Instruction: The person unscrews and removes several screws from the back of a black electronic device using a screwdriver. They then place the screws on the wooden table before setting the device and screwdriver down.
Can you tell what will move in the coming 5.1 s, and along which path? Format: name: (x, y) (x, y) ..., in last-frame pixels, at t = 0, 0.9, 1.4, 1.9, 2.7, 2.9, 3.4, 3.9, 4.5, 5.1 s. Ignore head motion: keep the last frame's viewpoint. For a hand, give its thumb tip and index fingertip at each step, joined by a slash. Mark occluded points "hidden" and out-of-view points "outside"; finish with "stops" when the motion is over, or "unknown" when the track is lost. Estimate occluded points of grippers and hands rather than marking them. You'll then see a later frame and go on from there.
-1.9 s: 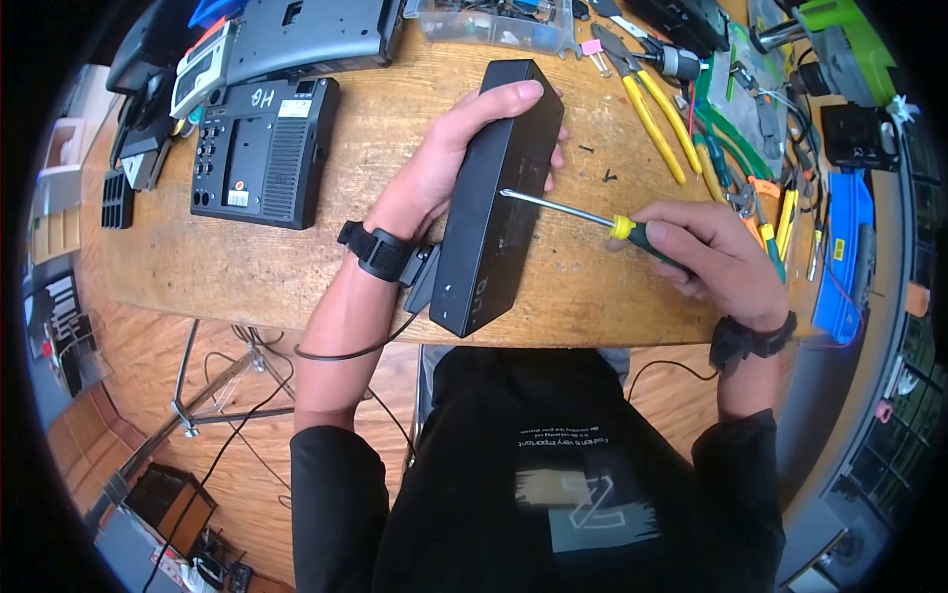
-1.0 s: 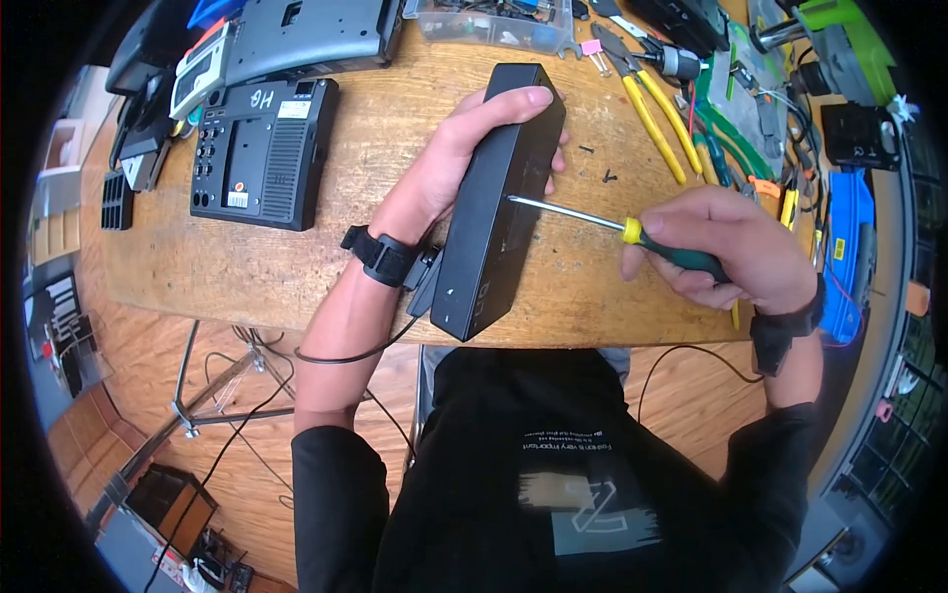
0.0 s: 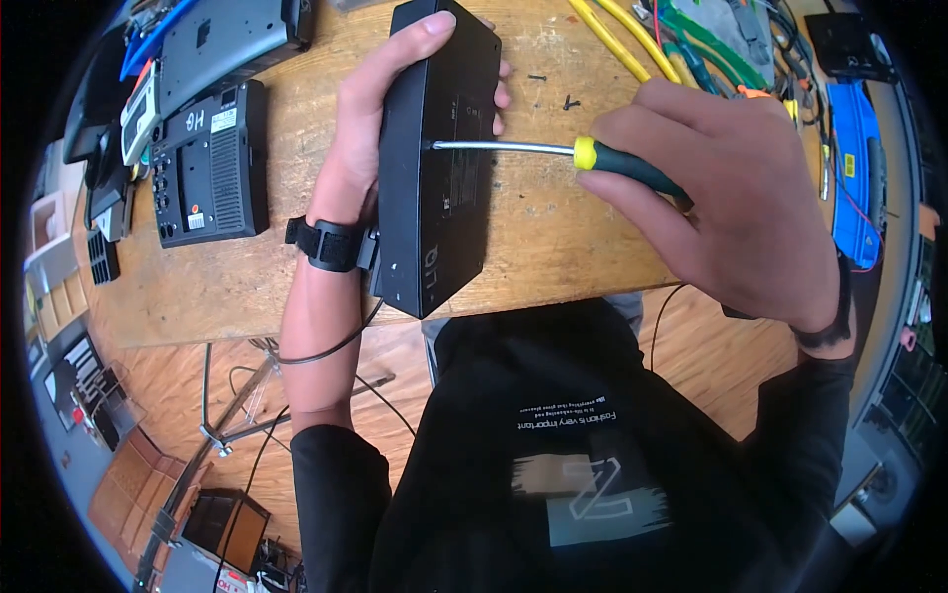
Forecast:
green and yellow screwdriver: (585, 153) (584, 160) (584, 155) (585, 154) (588, 149) (588, 162) (590, 155) (551, 137) (525, 127) (613, 86)
small black screw: (431, 145) (425, 145) (424, 145) (429, 145) (431, 145) (431, 145) (432, 144) (444, 145) (457, 146) (532, 117)
left hand: (427, 18)/(506, 58) (427, 15)/(496, 53) (425, 14)/(497, 52) (424, 16)/(497, 47) (429, 16)/(496, 45) (429, 17)/(496, 41) (428, 18)/(494, 42) (443, 16)/(485, 48) (462, 39)/(483, 45) (452, 27)/(484, 42)
right hand: (604, 182)/(617, 152) (609, 203)/(610, 155) (616, 196)/(610, 148) (616, 199)/(610, 147) (611, 188)/(617, 144) (606, 196)/(603, 142) (600, 183)/(611, 138) (490, 168)/(507, 146) (471, 159)/(478, 144) (583, 103)/(590, 107)

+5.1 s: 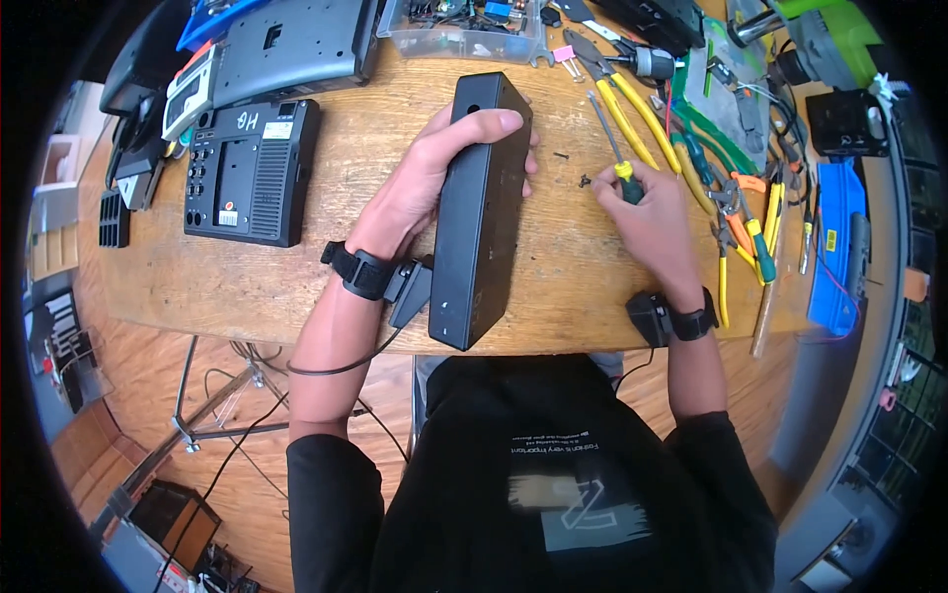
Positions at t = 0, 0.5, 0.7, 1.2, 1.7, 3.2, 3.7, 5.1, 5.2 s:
green and yellow screwdriver: (624, 170) (641, 184) (635, 208) (608, 305) (593, 316) (584, 324) (588, 322) (593, 319) (593, 315)
small black screw: (553, 195) (589, 185) stops
left hand: (512, 111)/(528, 123) (468, 96)/(517, 100) (467, 93)/(518, 99) (468, 97)/(521, 104) (471, 100)/(523, 107) (492, 106)/(528, 130) stops
right hand: (596, 183)/(601, 186) (619, 200)/(616, 197) (639, 243)/(634, 219) (624, 316)/(621, 296) (608, 320)/(604, 310) (583, 345)/(607, 329) (590, 344)/(606, 324) (595, 333)/(608, 312) (596, 332)/(608, 311)

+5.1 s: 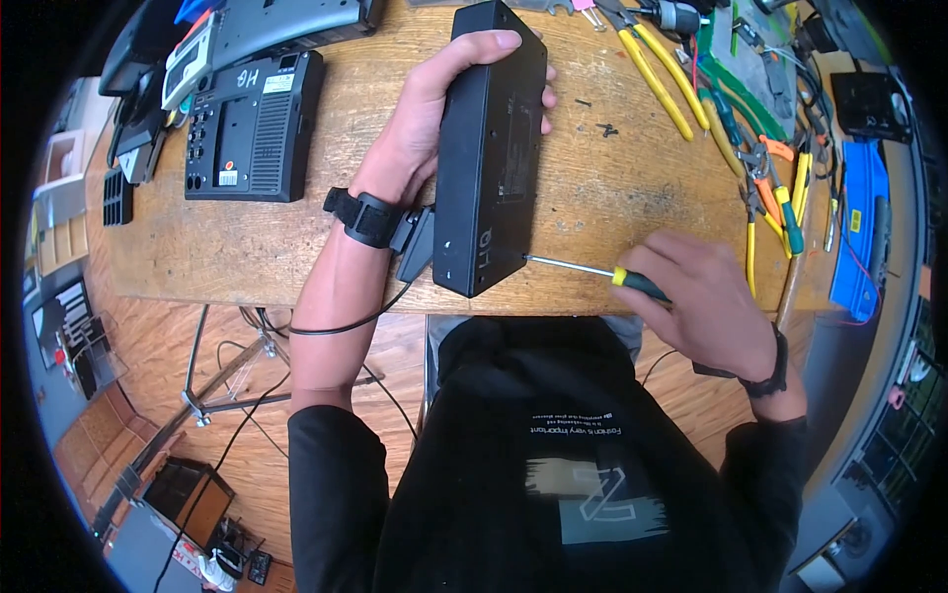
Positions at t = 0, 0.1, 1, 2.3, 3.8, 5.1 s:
green and yellow screwdriver: (619, 276) (620, 272) (622, 269) (570, 238) (669, 123) (605, 208)
small black screw: (526, 256) (526, 256) (528, 256) (534, 251) (581, 100) (581, 100)
left hand: (503, 33)/(551, 68) (503, 34)/(552, 69) (504, 30)/(550, 66) (509, 30)/(548, 55) (504, 29)/(547, 63) (337, 13)/outside
right hand: (622, 291)/(635, 269) (623, 290)/(636, 268) (619, 282)/(632, 264) (541, 258)/(551, 248) (633, 123)/(633, 129) (565, 237)/(560, 242)

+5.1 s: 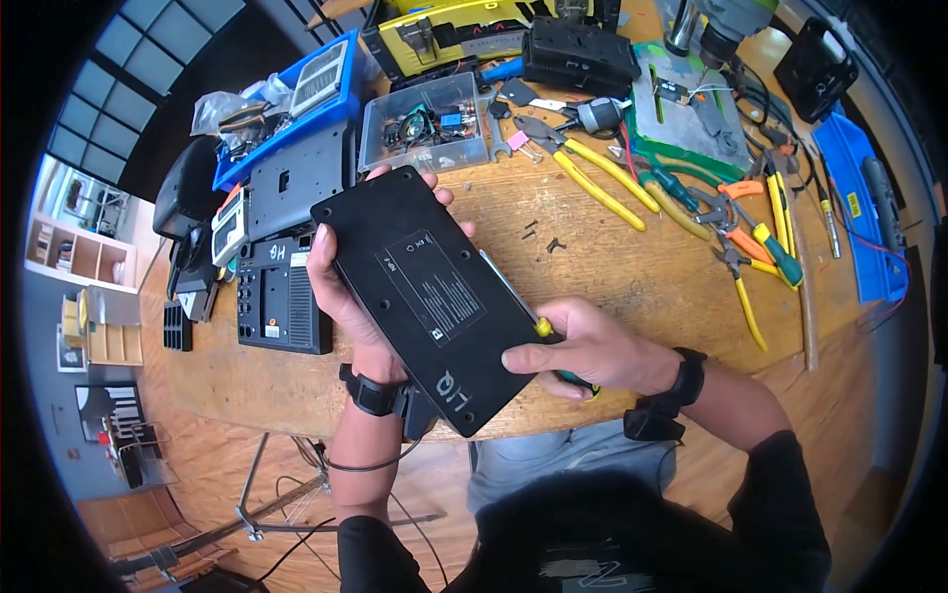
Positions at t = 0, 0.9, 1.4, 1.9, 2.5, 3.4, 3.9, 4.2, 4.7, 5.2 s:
black rectangular electronic device: (427, 296) (409, 260) (434, 262) (440, 267) (442, 273) (439, 273) (437, 273) (419, 272) (418, 279) (420, 280)
green and yellow screwdriver: (544, 326) (606, 225) (592, 214) (582, 214) (571, 284) (570, 332) (560, 283) (554, 260) (556, 308) (554, 319)
small black screw: (561, 246) (561, 246) (561, 246) (559, 243) (533, 311) (529, 321) (508, 323) (479, 327) stops
left hand: (308, 226)/(394, 166) (330, 198)/(427, 169) (382, 201)/(457, 193) stops
right hand: (503, 360)/(517, 364) (584, 230)/(585, 248) (570, 251)/(584, 238) (568, 248)/(579, 243) (545, 314)/(550, 302) (561, 344)/(542, 323) (560, 302)/(551, 271) (598, 273)/(580, 238) (601, 312)/(588, 284) (596, 329)/(585, 300)

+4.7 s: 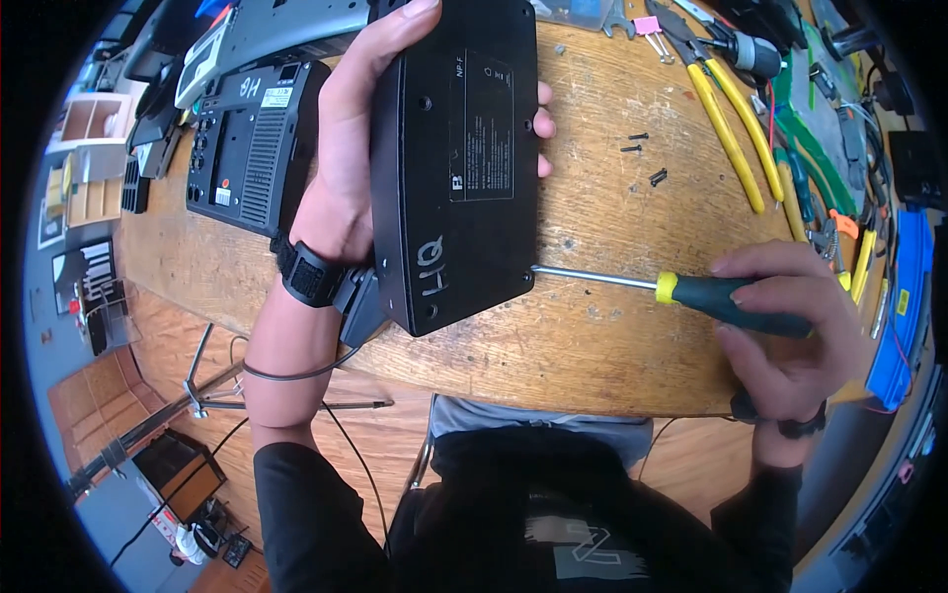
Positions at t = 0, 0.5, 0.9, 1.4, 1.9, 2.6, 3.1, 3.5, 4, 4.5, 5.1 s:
green and yellow screwdriver: (667, 288) (661, 306) (660, 310) (658, 315) (653, 311) (649, 307) (650, 307) (650, 303) (642, 314) (646, 307) (646, 304)
small black screw: (530, 271) (531, 281) (530, 281) (529, 282) (525, 283) (517, 288) stops
left hand: outside/(548, 38) outside/(538, 39) outside/(538, 36) (410, 2)/(537, 42) (414, 2)/(539, 44) (412, 4)/(534, 42) (416, 7)/(538, 45) (418, 5)/(538, 45) (410, 6)/(537, 45) stops
right hand: (719, 320)/(739, 288) (705, 341)/(732, 313) unknown

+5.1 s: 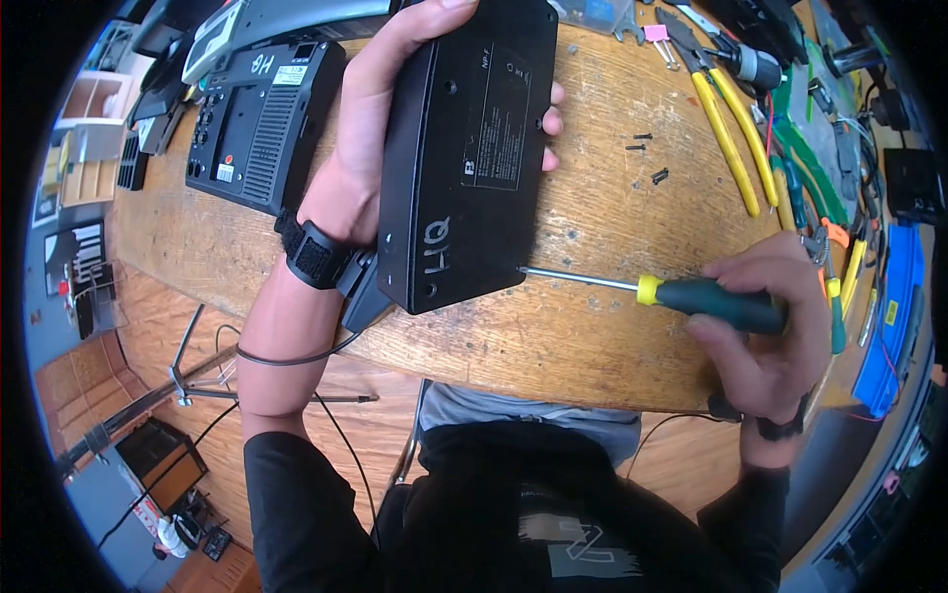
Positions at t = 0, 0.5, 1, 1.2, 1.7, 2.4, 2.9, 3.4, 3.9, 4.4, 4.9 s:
black rectangular electronic device: (467, 150) (476, 131) (486, 135) (485, 137) (490, 138) stops
green and yellow screwdriver: (647, 289) (780, 178) (697, 166) (690, 160) (673, 165) (659, 145) (696, 168) (665, 237) (650, 343) (632, 377) (627, 373)
small black screw: (661, 176) (661, 176) (661, 176) (661, 176) hidden hidden (637, 209) (614, 251) (588, 294) (572, 301) (563, 299)
left hand: outside/(557, 41) outside/(555, 49) outside/(554, 58) outside/(555, 62) (471, 1)/(555, 64) (476, 3)/(558, 66) outside/(556, 57) (425, 9)/(541, 57) (420, 14)/(527, 53) (425, 11)/(531, 53) (427, 10)/(538, 55)
right hand: (690, 313)/(728, 272) (777, 219)/(760, 181) (660, 189)/(684, 175) (658, 185)/(683, 169) (653, 188)/(675, 179) (644, 165)/(661, 158) (636, 195)/(639, 201) (590, 267)/(601, 259) (591, 326)/(600, 300) (587, 338)/(580, 305) (590, 342)/(570, 298)

